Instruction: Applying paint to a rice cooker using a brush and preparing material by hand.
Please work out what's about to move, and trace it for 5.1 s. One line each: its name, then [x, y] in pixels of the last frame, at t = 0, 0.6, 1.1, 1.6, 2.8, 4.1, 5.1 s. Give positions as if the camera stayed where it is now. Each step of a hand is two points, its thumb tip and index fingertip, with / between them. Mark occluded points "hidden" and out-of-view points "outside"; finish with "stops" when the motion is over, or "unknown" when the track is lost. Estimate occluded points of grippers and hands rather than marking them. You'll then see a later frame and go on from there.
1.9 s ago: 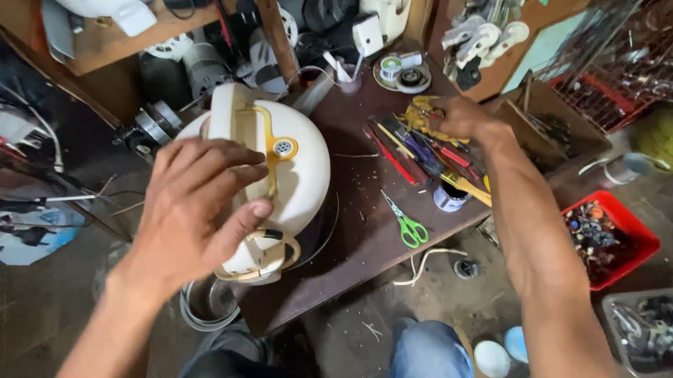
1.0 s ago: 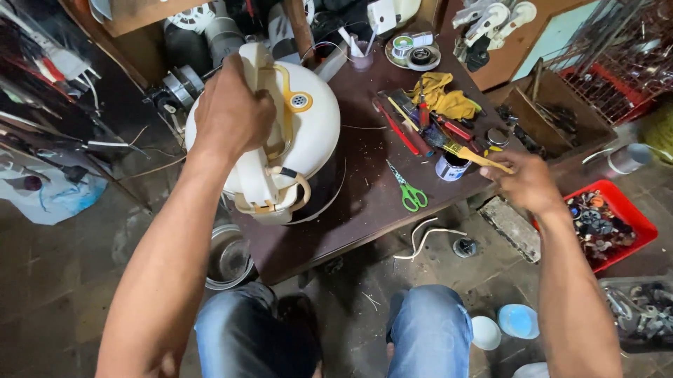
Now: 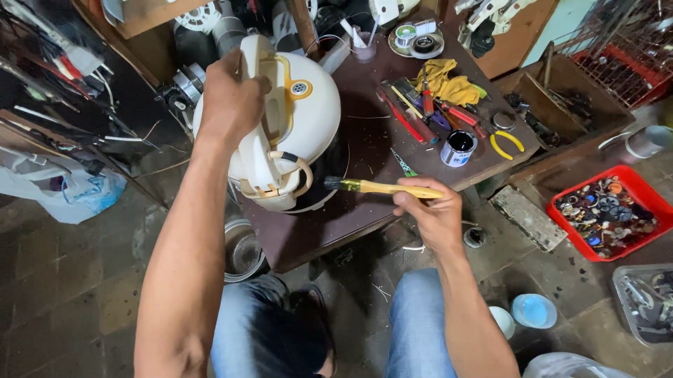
white floral rice cooker: [278, 126] [276, 127] [276, 127] [277, 126] [281, 138] [277, 195] [273, 178]
yellow-handled paintbrush: [383, 188] [390, 153] [393, 154] [397, 139] [442, 240] [466, 242] [464, 243]
left hand: [262, 78]/[241, 49] [261, 78]/[252, 49] [261, 76]/[244, 47] [262, 78]/[249, 49] [258, 106]/[257, 124] [186, 89]/[184, 127] [216, 79]/[197, 141]
right hand: [395, 196]/[399, 182] [404, 159]/[410, 146] [414, 155]/[415, 145] [415, 137]/[419, 133] [468, 253]/[459, 244] [493, 259]/[479, 249] [492, 260]/[477, 248]

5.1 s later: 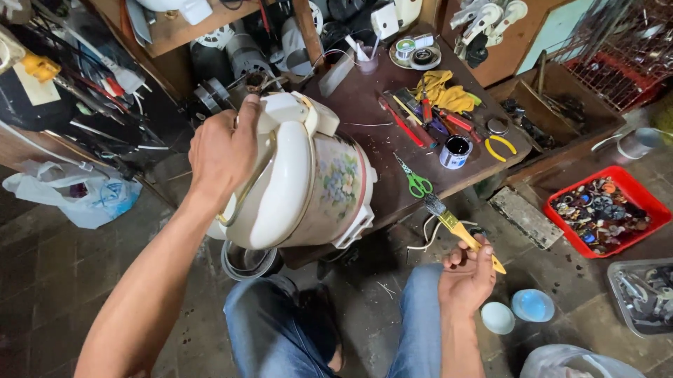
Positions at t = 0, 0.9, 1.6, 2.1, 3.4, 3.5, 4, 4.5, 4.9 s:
white floral rice cooker: [298, 176] [287, 169] [297, 170] [297, 170] [298, 166] [299, 168] [276, 166] [267, 157] [259, 158]
yellow-handled paintbrush: [464, 234] [463, 228] [508, 116] [481, 117] [515, 126] [532, 137] [422, 184] [334, 174] [303, 165]
left hand: [252, 95]/[235, 146] [241, 97]/[237, 133] [253, 98]/[238, 125] [248, 104]/[233, 126] [244, 107]/[231, 125] [244, 102]/[235, 122] [229, 96]/[225, 133] [205, 81]/[211, 113] [189, 88]/[200, 115]
right hand: [489, 249]/[475, 239] [483, 243]/[474, 236] [507, 109]/[506, 119] [476, 112]/[483, 132] [521, 116]/[520, 122] [542, 128]/[538, 135] [448, 177]/[440, 176] [343, 168]/[343, 165] [309, 156]/[310, 156]

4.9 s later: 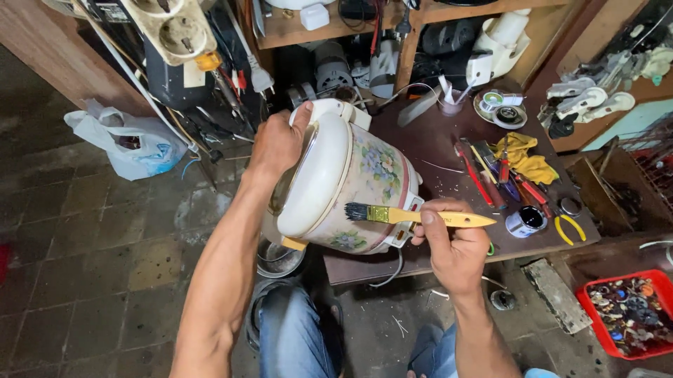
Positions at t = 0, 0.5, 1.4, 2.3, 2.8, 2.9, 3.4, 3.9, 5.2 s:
yellow-handled paintbrush: [416, 216] [409, 180] [394, 216] [406, 199] [413, 192] [413, 190] [415, 203] [417, 186] [425, 153]
right hand: [427, 211]/[425, 209] [426, 171]/[420, 174] [406, 212]/[406, 208] [420, 192]/[415, 194] [428, 184]/[423, 188] [429, 183]/[422, 186] [431, 195]/[424, 199] [434, 177]/[427, 184] [444, 142]/[438, 147]

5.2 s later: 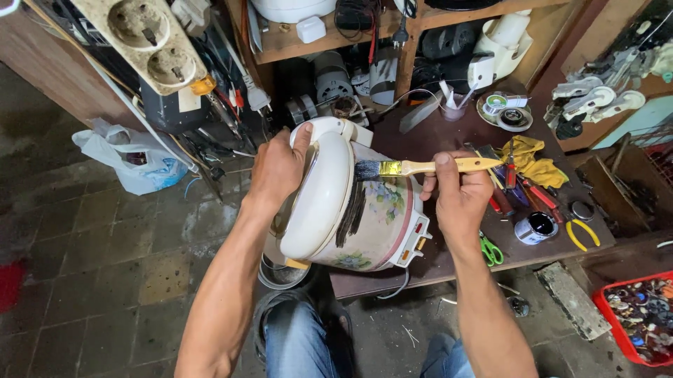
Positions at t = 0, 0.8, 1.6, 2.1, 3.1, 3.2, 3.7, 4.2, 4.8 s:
white floral rice cooker: [350, 197] [353, 199] [353, 232] [347, 243] stops
yellow-handled paintbrush: [425, 167] [437, 151] [455, 245] [427, 279] [406, 283] [406, 284] [400, 285] [395, 288] [422, 262]
left hand: [306, 121]/[289, 132] [311, 125]/[298, 143] [302, 177]/[292, 199] [294, 201]/[273, 219] [295, 207]/[275, 221] [293, 207]/[274, 222] [289, 210]/[273, 222] stops
right hand: [444, 155]/[438, 161] [457, 139]/[450, 146] [453, 233]/[456, 242] [419, 278]/[438, 279] [398, 284]/[417, 283] [398, 286]/[417, 285] [386, 285]/[407, 286] [380, 287]/[403, 286] [436, 263]/[430, 262]

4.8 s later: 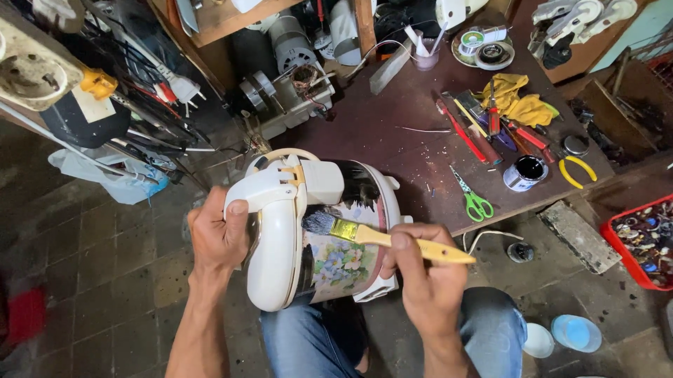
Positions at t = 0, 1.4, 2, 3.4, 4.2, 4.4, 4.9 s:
yellow-handled paintbrush: [385, 239] [367, 273] [360, 274] [391, 266] [387, 268] [406, 263] [413, 248]
right hand: [398, 239]/[395, 238] [355, 273]/[380, 274] [350, 273]/[369, 278] [386, 263]/[404, 275] [384, 263]/[400, 275] [400, 253]/[413, 269] [408, 242]/[422, 250]

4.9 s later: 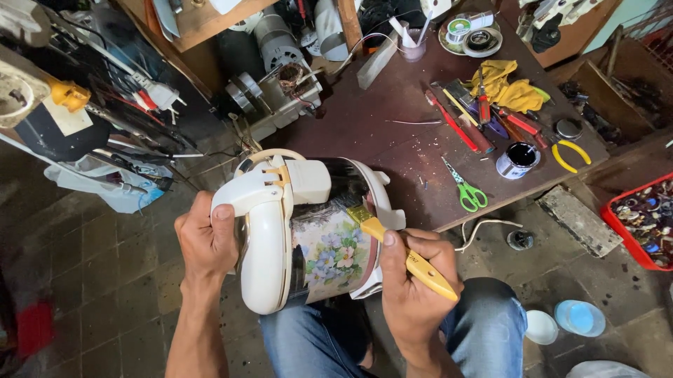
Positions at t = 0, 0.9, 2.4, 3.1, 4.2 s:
yellow-handled paintbrush: [397, 246] [379, 286] [384, 274] [397, 298] [506, 222]
left hand: [223, 210]/[224, 221] [230, 202]/[220, 223] [229, 202]/[220, 223] [229, 191]/[219, 214] [232, 172]/[225, 198]
right hand: [392, 240]/[406, 247] [377, 290]/[390, 290] [386, 280]/[402, 279] [409, 313]/[422, 299] [554, 237]/[544, 228]

